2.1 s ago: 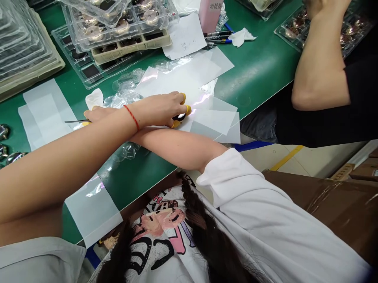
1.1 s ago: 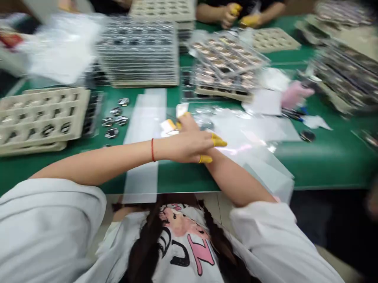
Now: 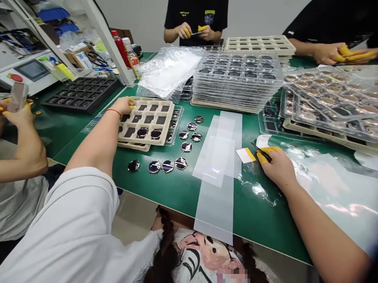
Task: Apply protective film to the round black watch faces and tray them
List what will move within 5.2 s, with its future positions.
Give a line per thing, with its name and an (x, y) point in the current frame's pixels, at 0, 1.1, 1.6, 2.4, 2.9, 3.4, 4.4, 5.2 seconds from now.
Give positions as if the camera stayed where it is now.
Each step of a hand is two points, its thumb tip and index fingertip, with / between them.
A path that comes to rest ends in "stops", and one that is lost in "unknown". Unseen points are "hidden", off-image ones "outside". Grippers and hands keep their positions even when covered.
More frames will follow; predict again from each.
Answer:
round black watch face: hidden (227, 175) (223, 171) (237, 170) (226, 167) (226, 166) (225, 164) (225, 162)
black tweezers: (263, 154) (239, 173) (242, 168) (248, 161) (273, 136) (221, 186) (313, 146) (240, 173)
small white wiping cloth: (263, 141) (263, 141) (263, 141) (263, 141) (263, 143) (218, 168) (275, 147) (266, 150)
left hand: (144, 107)/(135, 105) (231, 186)/(238, 165) (231, 184)/(229, 165) (235, 180)/(234, 160) (232, 180)/(233, 157) (232, 182)/(229, 168) (230, 176)/(227, 157) (224, 174)/(227, 162)
right hand: (260, 156)/(256, 156) (229, 171)/(229, 168) (231, 176)/(226, 171) (233, 172)/(233, 166) (259, 142)/(264, 141) (225, 175)/(217, 170) (262, 139)/(255, 139) (226, 182)/(225, 179)

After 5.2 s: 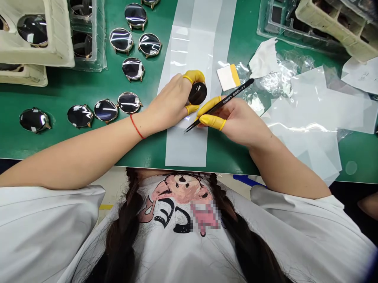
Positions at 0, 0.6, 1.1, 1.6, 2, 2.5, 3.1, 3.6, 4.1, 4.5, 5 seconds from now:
round black watch face: (197, 93) (198, 94) (197, 95) (203, 109) stops
black tweezers: (220, 105) (221, 103) (330, 56) (313, 56) (312, 56) (307, 58) (306, 58) (310, 57) (317, 53) (307, 59) (309, 56)
left hand: (196, 111)/(200, 93) (195, 108)/(198, 93) (195, 108)/(204, 87) (204, 120)/(211, 96) (203, 121)/(209, 95) (203, 121)/(209, 95) (203, 122)/(210, 93) (201, 122)/(209, 95) (200, 121)/(212, 95) stops
right hand: (197, 123)/(196, 118) (193, 121)/(196, 120) (284, 71)/(275, 83) (271, 76)/(264, 76) (265, 72)/(263, 77) (259, 73)/(258, 82) (259, 75)/(260, 77) (260, 74)/(260, 81) (271, 72)/(267, 76) (269, 72)/(259, 91) (273, 70)/(262, 83)

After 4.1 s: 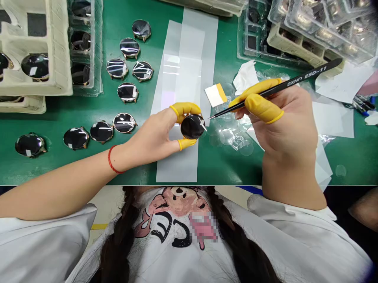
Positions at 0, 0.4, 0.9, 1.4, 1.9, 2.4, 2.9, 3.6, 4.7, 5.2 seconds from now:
round black watch face: (193, 127) (193, 126) (192, 126) (191, 125) (192, 126) (192, 126) (192, 127) (192, 129) outside outside
black tweezers: (278, 88) (272, 91) (273, 89) (270, 98) (269, 92) (271, 94) (266, 92) (285, 81) (247, 91) (220, 119)
left hand: (192, 138)/(200, 116) (192, 138)/(200, 116) (192, 137)/(200, 117) (188, 137)/(197, 116) (189, 138)/(198, 115) (188, 138)/(196, 115) (189, 139)/(198, 117) (189, 141)/(200, 121) outside (101, 99)/(93, 88)
right hand: (245, 100)/(243, 102) (244, 101)/(239, 113) (247, 99)/(241, 107) (248, 107)/(240, 121) (242, 101)/(239, 109) (243, 102)/(239, 112) (236, 101)/(237, 111) (253, 85)/(253, 84) (218, 99)/(224, 106) (203, 117)/(204, 124)

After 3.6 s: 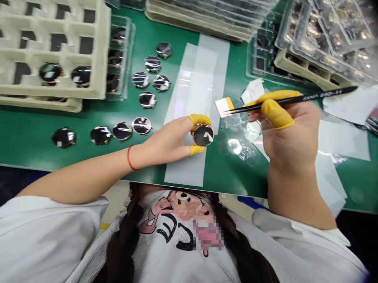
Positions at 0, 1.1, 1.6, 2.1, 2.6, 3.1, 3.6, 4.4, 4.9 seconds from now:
round black watch face: (203, 135) (25, 128) (25, 128) (25, 128) (25, 128) (25, 128) (25, 128) hidden hidden
round black watch face: hidden hidden (138, 104) (209, 130) (205, 128) (205, 122) (207, 129) (197, 113) (197, 113)
black tweezers: (289, 101) (255, 106) (229, 129) (225, 114) (246, 109) (219, 157) (220, 139) (229, 123) (232, 118)
translucent film backing sheet: (189, 127) (189, 127) (189, 127) (189, 127) (189, 127) (189, 127) (189, 127) (186, 111) (186, 110)
left hand: (199, 146)/(211, 129) outside (136, 105)/(131, 96) (214, 146)/(217, 112) (207, 145)/(217, 116) (208, 142)/(208, 110) (212, 144)/(214, 119) (192, 125)/(198, 106) (192, 125)/(198, 107)
right hand: (261, 102)/(261, 101) (228, 111)/(233, 117) (214, 125)/(214, 132) (213, 124)/(219, 119) (228, 122)/(232, 116) (215, 145)/(202, 139) (215, 135)/(204, 127) (209, 128)/(210, 128) (209, 127)/(212, 127)

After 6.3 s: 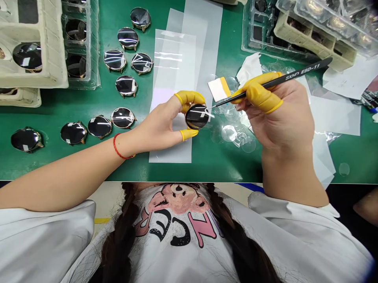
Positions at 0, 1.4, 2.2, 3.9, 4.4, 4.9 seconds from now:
round black watch face: (197, 116) (198, 120) (199, 121) (102, 98) stops
black tweezers: (272, 83) (275, 82) (275, 81) (269, 83) (259, 85) (228, 102)
left hand: (197, 131)/(204, 104) (196, 133)/(204, 107) (194, 137)/(206, 111) unknown
right hand: (246, 89)/(245, 93) (242, 89)/(244, 94) (246, 89)/(245, 92) (233, 88)/(238, 84) (235, 84)/(240, 85) (210, 100)/(209, 109)

